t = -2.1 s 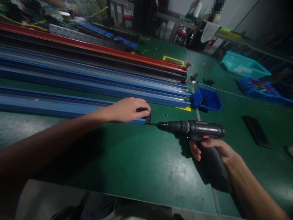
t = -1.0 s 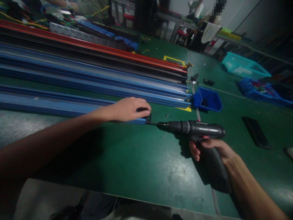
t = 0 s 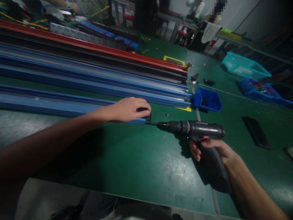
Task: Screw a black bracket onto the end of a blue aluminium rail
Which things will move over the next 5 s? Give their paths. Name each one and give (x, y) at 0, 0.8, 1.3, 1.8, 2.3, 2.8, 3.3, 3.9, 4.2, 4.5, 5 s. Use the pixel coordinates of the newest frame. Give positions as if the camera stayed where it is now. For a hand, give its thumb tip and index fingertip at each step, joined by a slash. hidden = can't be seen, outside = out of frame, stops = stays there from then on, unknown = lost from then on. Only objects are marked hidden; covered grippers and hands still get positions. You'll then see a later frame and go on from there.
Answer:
left hand: (149, 113)/(149, 115) (149, 113)/(149, 114) (149, 113)/(149, 115) (150, 113)/(149, 115) (149, 113)/(149, 115) (149, 113)/(149, 115) (150, 113)/(149, 114) (149, 115)/(153, 113) (142, 124)/(146, 118) stops

